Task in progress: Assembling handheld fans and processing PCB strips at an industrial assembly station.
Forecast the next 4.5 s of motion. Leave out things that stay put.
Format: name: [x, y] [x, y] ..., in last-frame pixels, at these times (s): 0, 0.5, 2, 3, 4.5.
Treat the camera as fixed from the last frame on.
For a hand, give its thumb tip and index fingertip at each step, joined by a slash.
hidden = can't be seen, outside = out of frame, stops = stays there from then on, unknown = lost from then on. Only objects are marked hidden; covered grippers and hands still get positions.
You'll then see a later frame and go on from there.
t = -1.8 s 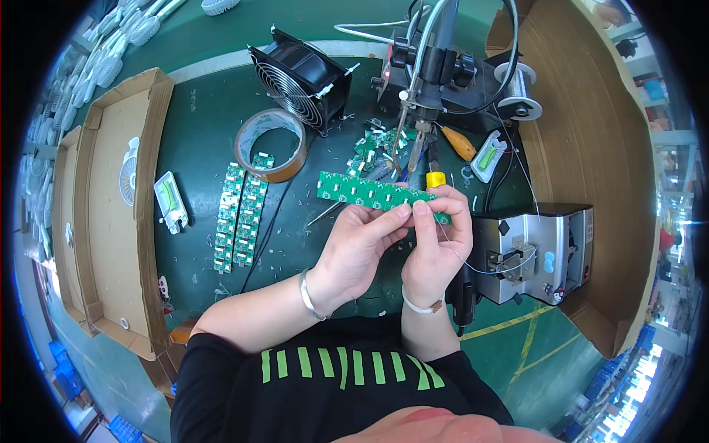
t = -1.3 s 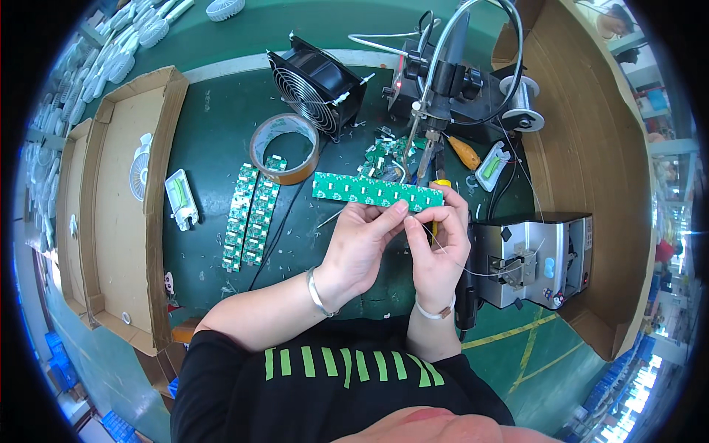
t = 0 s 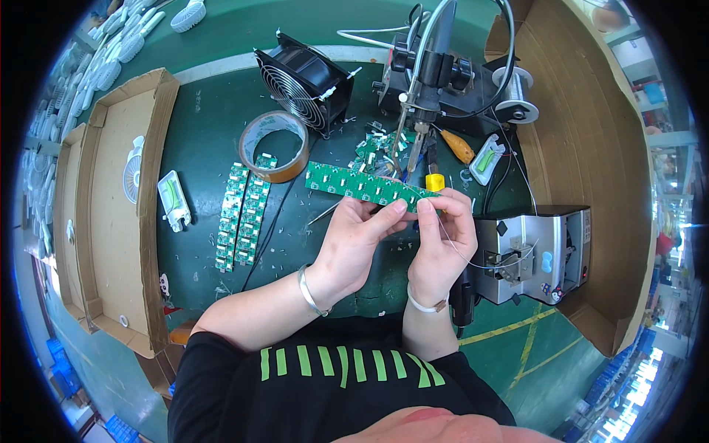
left hand: [400, 203]/[404, 193] [403, 202]/[402, 188] [406, 201]/[404, 187] [401, 203]/[404, 191] [401, 202]/[396, 181]

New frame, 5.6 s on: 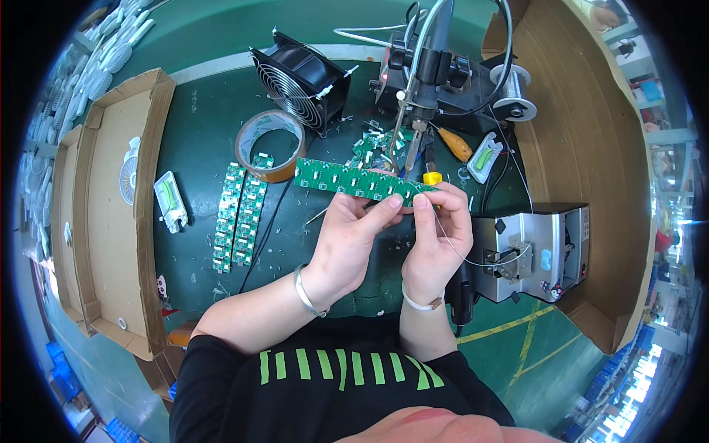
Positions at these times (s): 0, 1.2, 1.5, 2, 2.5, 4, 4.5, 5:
green PCB strip: [364, 184] [377, 210] [376, 209] [378, 211] [374, 209] [356, 195] stops
thin solder wire: [466, 260] [476, 270] [474, 284] [474, 278] [480, 269] [475, 250] stops
left hand: [395, 196]/[398, 186] [400, 222]/[403, 213] [403, 224]/[401, 210] [411, 234]/[404, 215] [405, 228]/[400, 203] [392, 203]/[397, 198] [392, 203]/[386, 189] [397, 204]/[384, 185]
right hand: [415, 201]/[426, 196] [424, 233]/[430, 231] [409, 263]/[416, 261] [408, 251]/[414, 249] [425, 257]/[428, 252] [422, 210]/[427, 205] [426, 209]/[429, 203] [430, 211]/[433, 206]

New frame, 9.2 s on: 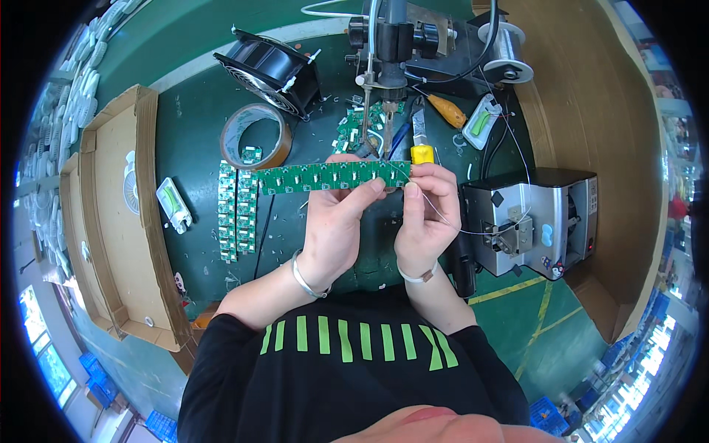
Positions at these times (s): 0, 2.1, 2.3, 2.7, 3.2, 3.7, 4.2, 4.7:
green PCB strip: [335, 176] [325, 178] stops
left hand: [375, 181]/[366, 164] [366, 182]/[353, 166] [366, 181]/[352, 166] [366, 185]/[349, 165] stops

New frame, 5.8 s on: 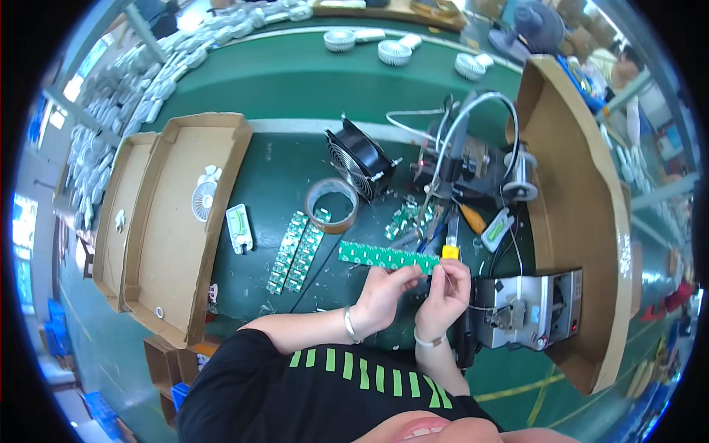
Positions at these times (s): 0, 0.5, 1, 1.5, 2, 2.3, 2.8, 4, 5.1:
green PCB strip: [390, 258] [395, 260] [386, 267] [381, 253] [377, 254] [372, 253] [372, 253] hidden [372, 246]
thin solder wire: [473, 307] [480, 298] [475, 307] [487, 298] [476, 302] [470, 304] stops
left hand: [414, 269]/[418, 266] [423, 273]/[428, 265] [426, 278]/[421, 267] [422, 266]/[426, 264] [418, 268]/[422, 262] [414, 266]/[410, 257] [413, 265]/[410, 253] unknown
right hand: [439, 269]/[443, 266] [449, 264]/[451, 261] [443, 276]/[446, 275] [461, 262]/[460, 260] [442, 266]/[443, 263] [433, 267]/[437, 263] [430, 269]/[435, 265] [429, 261]/[436, 257] [430, 261]/[437, 257]

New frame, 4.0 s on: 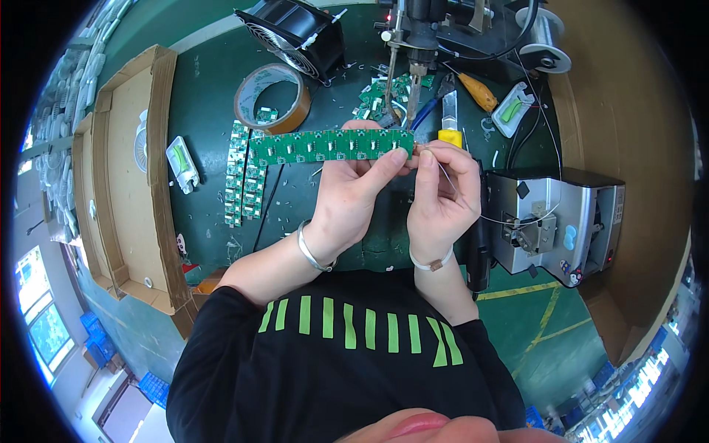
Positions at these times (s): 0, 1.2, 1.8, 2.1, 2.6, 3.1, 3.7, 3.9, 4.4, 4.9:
green PCB strip: hidden [334, 145] [333, 145] [332, 146] [337, 155] [352, 224] [640, 354] [687, 257] hidden hidden
thin solder wire: [483, 217] [480, 220] [481, 218] [479, 220] [487, 215] [496, 211] stops
right hand: [420, 157]/[429, 150] [421, 156]/[431, 150] [419, 156]/[430, 150] [418, 156]/[429, 151] [435, 158]/[442, 151] [447, 234]/[427, 221] [629, 393]/[638, 385] [680, 299]/[682, 291] [654, 172]/[647, 162] [550, 394]/[541, 378]

